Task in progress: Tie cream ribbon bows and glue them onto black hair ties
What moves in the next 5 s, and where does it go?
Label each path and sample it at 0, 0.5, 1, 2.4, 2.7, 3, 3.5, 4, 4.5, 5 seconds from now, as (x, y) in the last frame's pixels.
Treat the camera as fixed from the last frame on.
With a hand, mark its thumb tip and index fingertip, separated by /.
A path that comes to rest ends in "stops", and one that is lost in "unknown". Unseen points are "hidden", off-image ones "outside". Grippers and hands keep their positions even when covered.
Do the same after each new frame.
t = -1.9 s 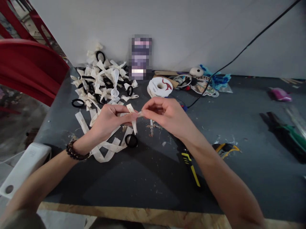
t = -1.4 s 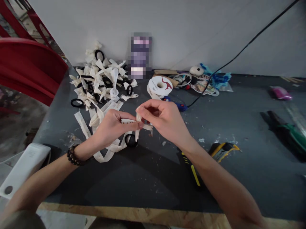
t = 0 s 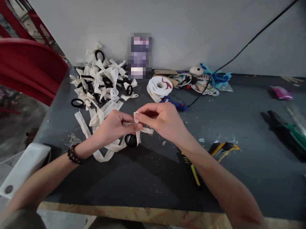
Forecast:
cream ribbon bow: (139, 127) (132, 114) (139, 125) (143, 129) (144, 130) (136, 115) (140, 124) (138, 117) (140, 125) (137, 126)
left hand: (147, 130)/(141, 132) (133, 105)/(137, 115) (148, 128)/(140, 131) (147, 129)/(143, 129) (151, 133)/(146, 135) (140, 112)/(140, 120) (148, 124)/(142, 130) (138, 114)/(138, 122) (140, 122)/(139, 117) (140, 123)/(139, 125)
right hand: (135, 115)/(135, 118) (138, 111)/(139, 111) (142, 116)/(142, 120) (136, 116)/(138, 119) (141, 114)/(144, 118) (143, 112)/(144, 113) (146, 114)/(149, 120) (140, 115)/(138, 110) (140, 124)/(140, 127) (140, 124)/(138, 124)

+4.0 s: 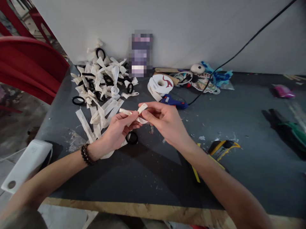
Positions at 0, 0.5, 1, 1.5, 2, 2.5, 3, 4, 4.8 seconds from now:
cream ribbon bow: (138, 114) (140, 122) (137, 123) (135, 127) (135, 127) (136, 127) (137, 128) (138, 126) (139, 127)
left hand: (138, 111)/(138, 120) (140, 119)/(139, 115) (140, 120)/(139, 122) (139, 133)/(134, 132) (137, 126)/(133, 126) (139, 128)/(134, 121) (140, 130)/(136, 122) (144, 128)/(139, 120) (143, 128)/(139, 114)
right hand: (140, 112)/(138, 107) (140, 121)/(140, 124) (140, 121)/(139, 121) (137, 126)/(132, 121) (139, 125)/(132, 120) (139, 125)/(135, 124) (139, 126)/(138, 125) (139, 124)/(139, 123) (139, 125)/(140, 125)

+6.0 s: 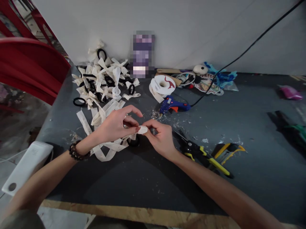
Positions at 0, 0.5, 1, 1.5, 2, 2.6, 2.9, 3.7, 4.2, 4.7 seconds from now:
cream ribbon bow: (142, 130) (140, 126) (140, 127) (140, 124) (141, 124) (140, 125) (142, 124) (140, 125) stops
left hand: (142, 130)/(142, 119) (134, 121)/(141, 114) (138, 125)/(138, 115) (137, 122)/(134, 117) (138, 122)/(140, 124) (143, 124)/(138, 125) (142, 125)/(140, 126) (143, 126)/(137, 127) (140, 127)/(126, 121) (137, 124)/(126, 118)
right hand: (140, 128)/(141, 131) (138, 126)/(140, 129) (141, 126)/(141, 127) (142, 124)/(149, 121) (143, 124)/(151, 120) (143, 124)/(150, 121) (145, 123)/(150, 121) (143, 126)/(149, 121) stops

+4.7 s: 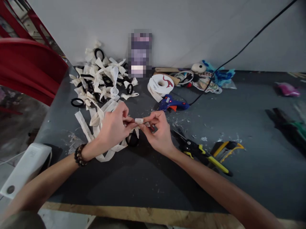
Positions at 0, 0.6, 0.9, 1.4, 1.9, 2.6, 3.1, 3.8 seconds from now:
left hand: (136, 124)/(124, 118) (140, 127)/(130, 118) (139, 120)/(135, 111) (141, 124)/(136, 111) (141, 128)/(134, 116) (141, 122)/(137, 124) (141, 126)/(138, 130) (139, 122)/(136, 123)
right hand: (140, 126)/(149, 121) (140, 125)/(150, 120) (138, 127)/(147, 121) (141, 123)/(151, 118) (139, 125)/(150, 121) (139, 126)/(149, 122) (138, 126)/(142, 126) (141, 122)/(142, 119)

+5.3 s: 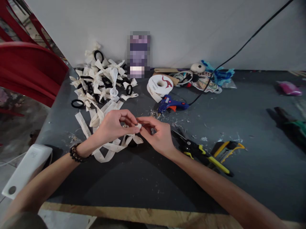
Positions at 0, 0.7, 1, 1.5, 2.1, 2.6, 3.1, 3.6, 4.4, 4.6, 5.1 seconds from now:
cream ribbon bow: (137, 132) (137, 129) (138, 129) (139, 132) (139, 132) (139, 137) (138, 130) (138, 127) (140, 125) (140, 125) (142, 125)
left hand: (141, 130)/(136, 125) (143, 130)/(137, 130) (141, 129)/(133, 129) (140, 131)/(134, 132) (140, 130)/(137, 127) (141, 135)/(139, 136) (136, 126)/(137, 122) (137, 123)/(130, 119) (142, 127)/(137, 117) (139, 126)/(136, 123) (138, 125)/(141, 124)
right hand: (139, 127)/(136, 121) (141, 127)/(136, 124) (141, 126)/(139, 126) (141, 127)/(145, 131) (141, 126)/(141, 128) (136, 129)/(140, 133) (139, 124)/(138, 124) (138, 126)/(140, 128) stops

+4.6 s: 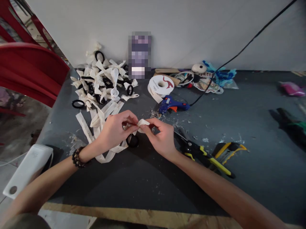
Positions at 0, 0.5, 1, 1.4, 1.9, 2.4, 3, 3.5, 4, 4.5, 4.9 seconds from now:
left hand: (140, 127)/(137, 124) (139, 126)/(142, 125) (139, 126)/(142, 123) (141, 129)/(142, 127) (141, 131)/(140, 130) (141, 129)/(141, 127) (142, 128)/(141, 128) (142, 129)/(140, 130) (143, 128)/(140, 128) (140, 125)/(138, 126) (142, 126)/(138, 131)

